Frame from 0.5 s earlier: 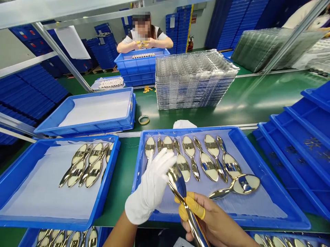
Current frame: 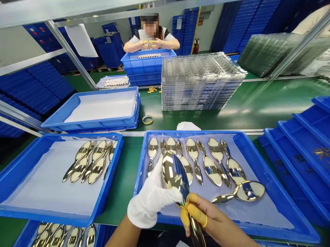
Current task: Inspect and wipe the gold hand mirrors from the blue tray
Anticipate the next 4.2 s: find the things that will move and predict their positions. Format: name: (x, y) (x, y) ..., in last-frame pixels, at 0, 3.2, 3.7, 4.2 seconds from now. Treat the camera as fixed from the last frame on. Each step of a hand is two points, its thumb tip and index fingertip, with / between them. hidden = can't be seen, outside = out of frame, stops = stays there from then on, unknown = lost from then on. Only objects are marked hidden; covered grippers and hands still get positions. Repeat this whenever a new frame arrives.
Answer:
gold hand mirror: (181, 193) (195, 192) (189, 197) (182, 197)
right hand: (185, 204)/(182, 213) (197, 191)/(186, 193) (195, 214)/(182, 223) (192, 224)/(173, 228)

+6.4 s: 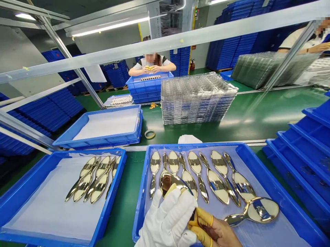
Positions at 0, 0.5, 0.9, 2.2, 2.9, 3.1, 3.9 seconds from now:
gold hand mirror: (181, 199) (185, 208) (191, 194) (188, 192) (189, 194) (188, 197) (198, 178)
left hand: (196, 233)/(194, 202) (170, 186)/(167, 165) (196, 226)/(202, 232) (197, 208)/(205, 228) (187, 204)/(194, 213) (203, 228)/outside outside

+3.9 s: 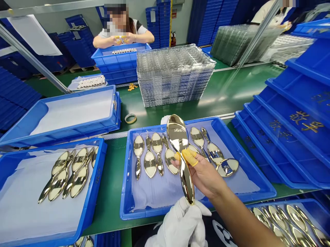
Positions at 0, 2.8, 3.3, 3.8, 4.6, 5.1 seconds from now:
gold hand mirror: (181, 151) (153, 204) stops
gold hand mirror: (224, 169) (224, 169) (224, 169) (218, 188) (225, 190) (226, 191)
blue tray of gold mirrors: (191, 167) (181, 191) (179, 188) (180, 184) (182, 180) (175, 179)
right hand: (182, 150)/(180, 155) (237, 232)/(223, 223) (259, 238)/outside (206, 193)/(204, 196) (204, 196)/(207, 197) (211, 193)/(214, 194)

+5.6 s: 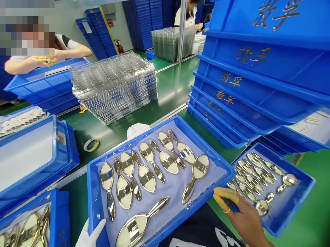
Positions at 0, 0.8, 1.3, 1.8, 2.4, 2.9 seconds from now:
gold hand mirror: (196, 176) (196, 179) (194, 180) (194, 184) (197, 209) (197, 209)
blue tray of gold mirrors: (152, 184) (154, 182) (154, 182) (153, 184) (158, 181) (169, 188)
left hand: (102, 231)/(102, 219) (105, 210)/(98, 207) (105, 211)/(98, 209) (104, 209)/(99, 209) (101, 201)/(93, 195) (109, 207)/(102, 193)
right hand: (221, 193)/(218, 189) (190, 151)/(191, 147) (198, 161)/(198, 158) (203, 161)/(200, 159) (187, 224)/(183, 212) (184, 218)/(186, 217)

